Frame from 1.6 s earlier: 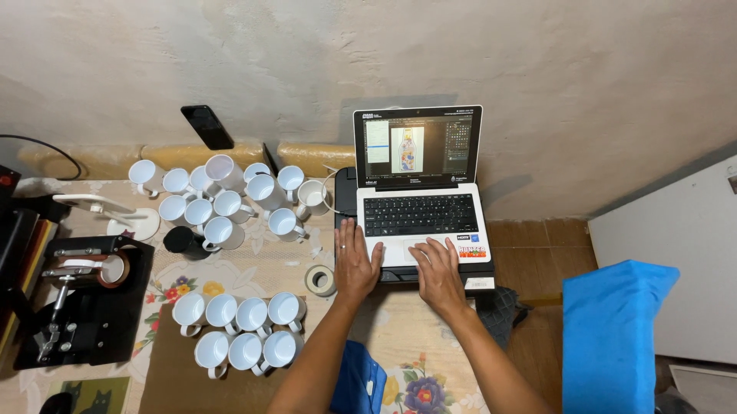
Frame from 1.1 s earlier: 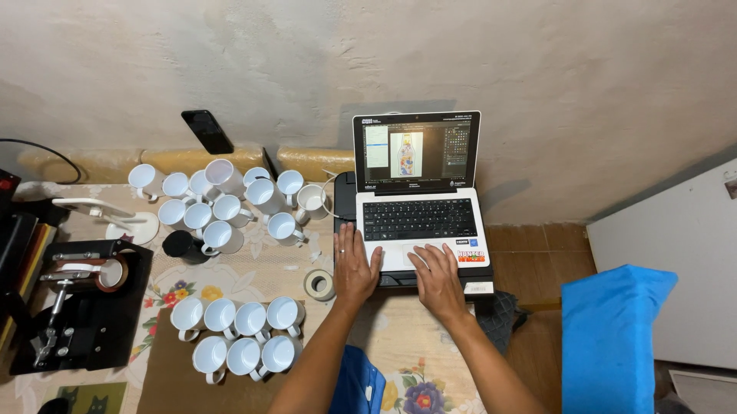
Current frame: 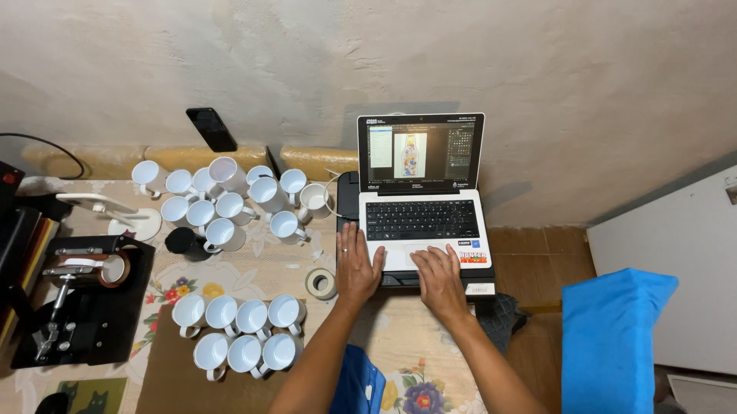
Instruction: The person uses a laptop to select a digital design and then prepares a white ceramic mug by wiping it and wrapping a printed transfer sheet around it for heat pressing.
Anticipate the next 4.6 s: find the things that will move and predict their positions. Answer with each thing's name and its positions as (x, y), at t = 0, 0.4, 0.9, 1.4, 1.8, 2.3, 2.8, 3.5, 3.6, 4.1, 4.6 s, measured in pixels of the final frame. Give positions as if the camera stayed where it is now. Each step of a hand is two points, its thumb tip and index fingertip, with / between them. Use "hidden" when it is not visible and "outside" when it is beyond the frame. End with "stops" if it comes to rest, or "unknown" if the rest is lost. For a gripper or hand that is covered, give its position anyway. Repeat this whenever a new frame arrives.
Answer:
right hand: (418, 270)/(410, 254) (419, 270)/(410, 254) (419, 270)/(409, 255) (419, 270)/(411, 253) (419, 269)/(412, 252) (420, 270)/(405, 255) (419, 270)/(427, 245) (418, 270)/(425, 245) (417, 271)/(421, 245) stops

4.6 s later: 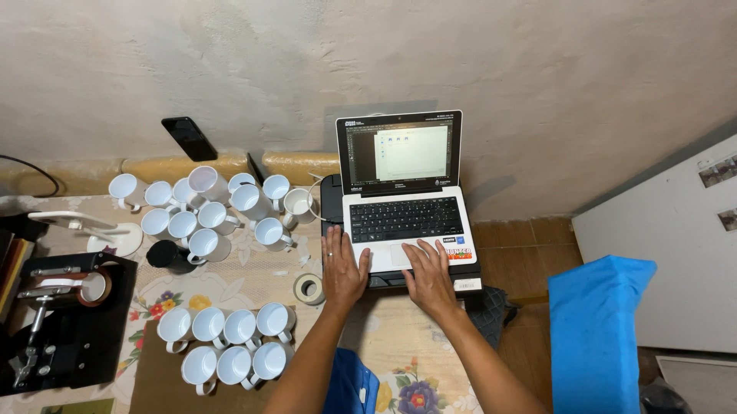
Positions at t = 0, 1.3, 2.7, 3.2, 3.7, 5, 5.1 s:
right hand: (404, 270)/(401, 244) (404, 271)/(411, 245) (410, 271)/(428, 237) (416, 271)/(445, 234) (416, 273)/(444, 234) (409, 270)/(409, 247) (410, 269)/(409, 247)

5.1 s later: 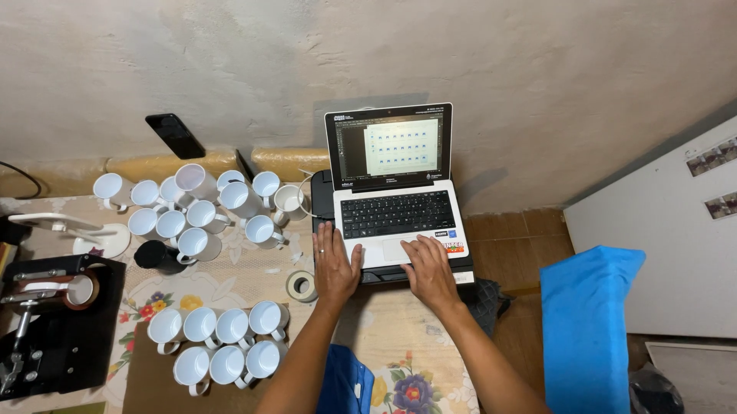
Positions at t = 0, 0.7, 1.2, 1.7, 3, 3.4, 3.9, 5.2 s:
right hand: (402, 264)/(401, 242) (401, 264)/(399, 246) (401, 263)/(397, 243) (401, 263)/(401, 242) (402, 264)/(397, 244) (405, 264)/(418, 233) (408, 265)/(439, 227) (408, 266)/(439, 227)

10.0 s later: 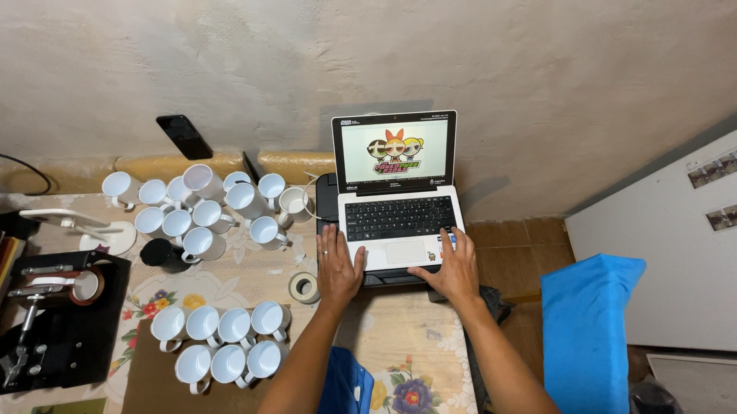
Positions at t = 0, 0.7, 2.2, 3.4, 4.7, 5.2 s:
right hand: (409, 271)/(442, 231) (410, 270)/(421, 235) (404, 269)/(406, 241) (403, 269)/(408, 242) (404, 269)/(407, 242) (401, 272)/(391, 252)

